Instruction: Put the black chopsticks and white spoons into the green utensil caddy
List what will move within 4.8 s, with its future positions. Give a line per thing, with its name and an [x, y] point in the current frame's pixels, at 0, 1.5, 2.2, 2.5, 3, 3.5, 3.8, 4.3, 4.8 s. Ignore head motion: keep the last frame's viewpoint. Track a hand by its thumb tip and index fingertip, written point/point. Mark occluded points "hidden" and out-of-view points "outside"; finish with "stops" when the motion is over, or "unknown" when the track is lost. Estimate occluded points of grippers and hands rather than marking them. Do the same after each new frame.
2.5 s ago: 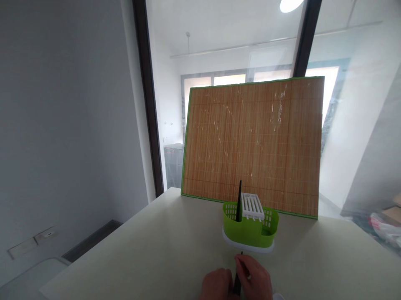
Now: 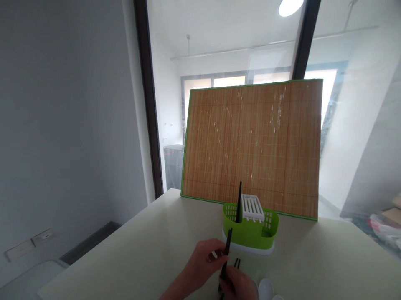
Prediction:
pair of black chopsticks: [226, 257] [218, 252] [227, 189] [234, 199] [237, 203] stops
pair of black chopsticks: [236, 267] [236, 267] [236, 267] [236, 267] [236, 267] [236, 267] [236, 267] [219, 270] [223, 252]
left hand: [227, 259]/[229, 256] [220, 250]/[221, 250] [230, 187]/[227, 189] [235, 195]/[232, 197] [239, 200]/[237, 200] [234, 198]/[233, 194] [227, 252]/[221, 244] [203, 284]/[209, 276] [221, 257]/[225, 258]
right hand: [224, 282]/[224, 283] [229, 299]/[220, 277] [230, 274]/[226, 275] [230, 275]/[226, 277] [230, 278]/[226, 278] [232, 273]/[227, 274] [241, 261]/[239, 258] [238, 265]/[234, 261] [221, 291]/[219, 278]

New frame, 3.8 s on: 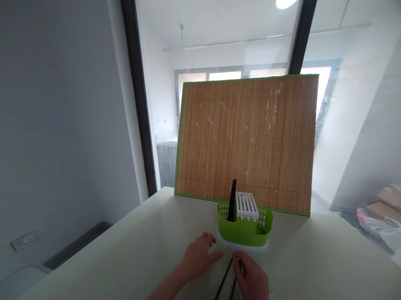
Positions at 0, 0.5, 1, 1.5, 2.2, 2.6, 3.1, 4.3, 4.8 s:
pair of black chopsticks: [226, 282] [211, 275] [213, 258] [219, 257] [224, 262] [220, 197] [226, 200] [229, 201] hidden
left hand: [221, 252]/[216, 243] [196, 285]/[202, 276] [215, 257]/[219, 258] [223, 252]/[224, 253] [229, 257]/[231, 255] [222, 193]/[223, 191] [228, 193]/[227, 194] [225, 194]/[224, 190] [248, 271]/[252, 272]
right hand: [235, 260]/[233, 256] [232, 264]/[228, 261] [215, 291]/[212, 278] [220, 276]/[220, 280] [224, 279]/[220, 279] [227, 268]/[224, 258] [223, 277]/[217, 271] [224, 275]/[218, 275] [216, 269]/[216, 278]

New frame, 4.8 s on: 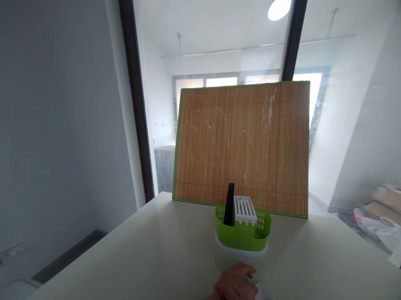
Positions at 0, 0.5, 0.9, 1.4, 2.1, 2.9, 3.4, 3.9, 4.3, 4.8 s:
white spoon: hidden [239, 287] [222, 269] [227, 270] [221, 202] [223, 210] stops
white spoon: [261, 292] [261, 292] [261, 292] [261, 292] hidden hidden hidden hidden [234, 267] [227, 270]
left hand: [247, 277]/[252, 278] [240, 273]/[241, 277] [230, 253]/[228, 254] [223, 262]/[229, 257] [218, 191]/[218, 190] [222, 202]/[220, 201] [238, 260]/[240, 252] [252, 276]/[253, 286] [228, 251]/[235, 247] [226, 258]/[230, 255]

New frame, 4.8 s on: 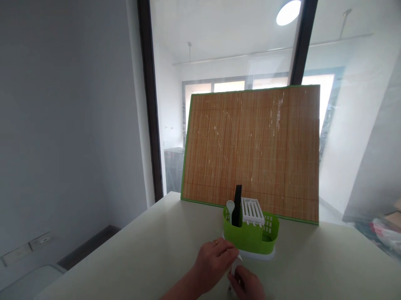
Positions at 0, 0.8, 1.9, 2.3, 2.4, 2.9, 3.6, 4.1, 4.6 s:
white spoon: [235, 268] [230, 204] [230, 209] [230, 209] [230, 209] [230, 209] [230, 209] [230, 209] hidden
white spoon: hidden hidden hidden hidden hidden [249, 262] [240, 269] [230, 226] [230, 210]
left hand: [234, 256]/[238, 254] [225, 195]/[225, 194] [241, 229]/[242, 224] [273, 292]/[277, 287] [271, 291]/[273, 295] [243, 244]/[245, 243] [235, 260]/[236, 260] [222, 218]/[221, 220] [227, 202]/[225, 206]
right hand: [229, 274]/[233, 282] [233, 277]/[230, 261] [248, 266]/[246, 261] [266, 259]/[265, 254] [266, 259]/[265, 254] [252, 262]/[254, 249] [233, 271]/[236, 278] [237, 270]/[237, 256] [237, 273]/[236, 256]

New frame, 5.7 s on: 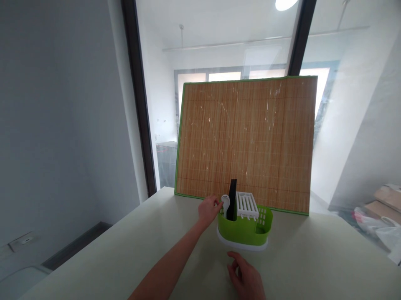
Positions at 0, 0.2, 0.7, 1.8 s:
left hand: [221, 202]/[217, 206] [213, 215]/[210, 223] [218, 250]/[213, 258] [219, 254]/[217, 261]
right hand: [231, 266]/[227, 255] [241, 255]/[245, 241] [241, 223]/[263, 218] [249, 212]/[268, 215]

